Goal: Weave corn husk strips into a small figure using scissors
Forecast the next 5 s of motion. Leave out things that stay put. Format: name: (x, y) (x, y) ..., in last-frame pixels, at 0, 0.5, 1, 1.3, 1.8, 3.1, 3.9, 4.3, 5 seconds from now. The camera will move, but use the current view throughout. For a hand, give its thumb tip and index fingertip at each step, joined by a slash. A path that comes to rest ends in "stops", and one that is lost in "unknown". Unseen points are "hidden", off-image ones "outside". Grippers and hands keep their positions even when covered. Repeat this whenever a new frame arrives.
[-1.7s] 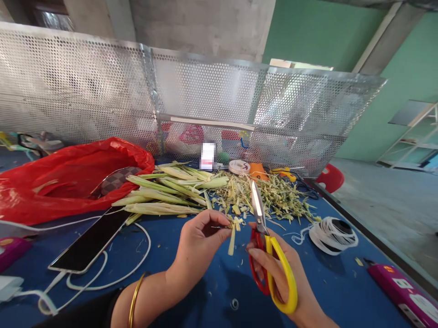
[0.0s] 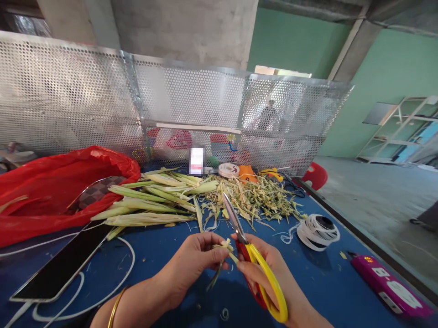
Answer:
yellow and red handled scissors: (246, 247) (250, 242) (256, 245) (248, 254) (242, 262) (244, 263) (248, 258) (241, 253) (234, 266)
small woven corn husk figure: (227, 248) (228, 251) (205, 216) (193, 207) (198, 212) (200, 213) (201, 212) (205, 215) (211, 220)
left hand: (235, 250)/(231, 251) (232, 252)/(232, 257) (207, 217)/(204, 218) (193, 206)/(191, 206) (201, 212)/(198, 213) (204, 214)/(202, 216) (202, 213)/(201, 215) (208, 219)/(207, 216) (212, 226)/(208, 220)
right hand: (234, 262)/(231, 238) (236, 255)/(238, 235) (248, 255)/(248, 230) (240, 269)/(242, 239) (236, 273)/(233, 241) (235, 268)/(235, 241) (239, 265)/(240, 238) (245, 260)/(242, 237) (242, 269)/(236, 262)

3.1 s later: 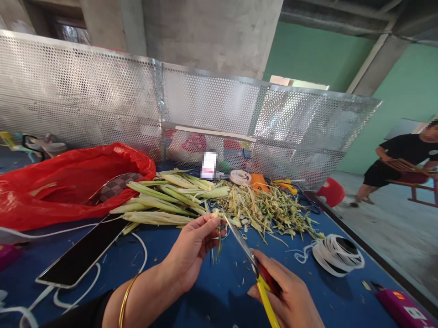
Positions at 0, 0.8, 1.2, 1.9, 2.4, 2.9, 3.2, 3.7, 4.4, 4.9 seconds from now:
yellow and red handled scissors: (259, 277) (263, 272) (253, 265) (246, 279) (249, 277) stops
small woven corn husk figure: (218, 218) (218, 217) (223, 220) (230, 227) (235, 230) (237, 233) (232, 223) (237, 228) (239, 233) (237, 233)
left hand: (222, 219)/(219, 221) (219, 218)/(217, 220) (226, 225)/(224, 221) (232, 234)/(226, 226) (239, 239)/(234, 240) (239, 241)/(238, 248) (231, 230)/(232, 240) (236, 236)/(236, 249) (237, 235)/(239, 251) (239, 242)/(238, 246)
right hand: (250, 281)/(249, 252) (254, 278)/(255, 249) (258, 273)/(254, 248) (255, 283)/(247, 273) (234, 228)/(233, 230) (242, 227)/(243, 242) (241, 230)/(238, 231) (241, 233)/(241, 233) (242, 232)/(237, 227) (239, 232)/(238, 237)

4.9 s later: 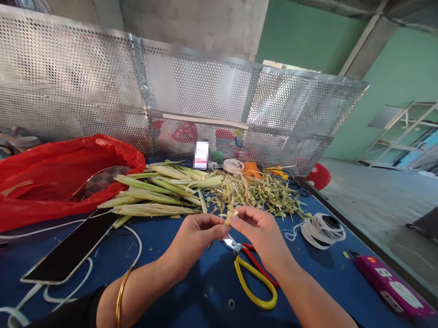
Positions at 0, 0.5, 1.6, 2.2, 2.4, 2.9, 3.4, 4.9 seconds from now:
small woven corn husk figure: (229, 218) (228, 218) (223, 211) (215, 214) stops
left hand: (231, 226)/(231, 230) (231, 225)/(229, 240) (226, 219)/(227, 219) (222, 217)/(217, 221) (224, 218)/(218, 223) (222, 215)/(219, 219) (226, 219)/(221, 223) (220, 214)/(214, 221)
right hand: (231, 217)/(230, 222) (231, 215)/(230, 223) (242, 205)/(239, 200) (217, 231)/(218, 244) stops

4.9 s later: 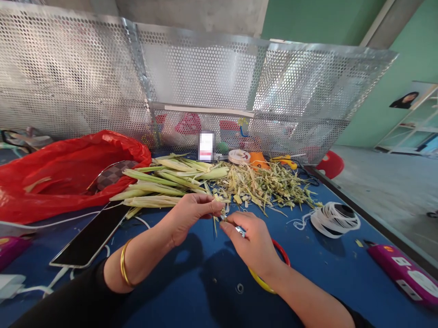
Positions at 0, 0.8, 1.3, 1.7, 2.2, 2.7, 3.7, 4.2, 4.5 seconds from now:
right hand: (223, 223)/(226, 235) (226, 214)/(225, 229) (229, 214)/(227, 221) (231, 212)/(233, 222) (225, 214)/(230, 224) (226, 218)/(232, 230) (218, 226)/(220, 236) (216, 229)/(219, 242) (221, 223)/(220, 234)

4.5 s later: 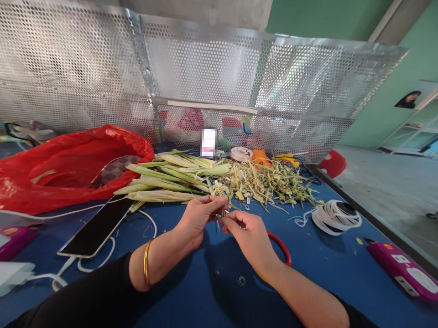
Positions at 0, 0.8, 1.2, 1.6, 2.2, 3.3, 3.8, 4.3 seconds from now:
small woven corn husk figure: (220, 198) (223, 195) (219, 192) (224, 197) (223, 198) (240, 203) (235, 204) (235, 201)
left hand: (228, 198)/(224, 207) (230, 200)/(221, 211) (229, 197)/(220, 208) (233, 204)/(222, 213) (232, 203)/(223, 212) (239, 209)/(238, 219) (240, 212)/(233, 219) (237, 205)/(234, 206)
right hand: (224, 218)/(223, 228) (227, 220)/(229, 233) (237, 206)/(241, 214) (235, 210)/(236, 220) (227, 217)/(232, 230) (239, 204)/(240, 205) (234, 205)/(233, 207) (233, 207)/(235, 211)

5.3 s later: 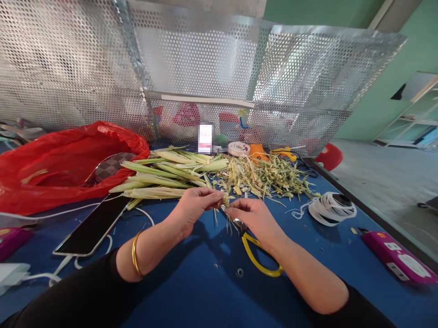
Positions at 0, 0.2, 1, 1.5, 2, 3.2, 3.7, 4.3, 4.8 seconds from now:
small woven corn husk figure: (224, 200) (225, 200) (238, 190) hidden hidden hidden hidden hidden hidden
wide pale green corn husk: (214, 166) (214, 166) (214, 166) (214, 166) (214, 166) (203, 177) (215, 220) (214, 227) (209, 213)
left hand: (226, 190)/(224, 199) (226, 190)/(224, 199) (226, 200)/(225, 206) (226, 228)/(224, 229) (206, 216)/(207, 221) (197, 196)/(203, 199) (210, 211)/(210, 213) (211, 213)/(209, 216) (207, 208)/(207, 212)
right hand: (224, 208)/(227, 214) (225, 209)/(229, 215) (243, 196)/(245, 200) (239, 223)/(240, 221) (238, 206)/(238, 209) (215, 175)/(219, 184) (215, 212)/(216, 213) (216, 211)/(220, 210) (214, 221)/(215, 226)

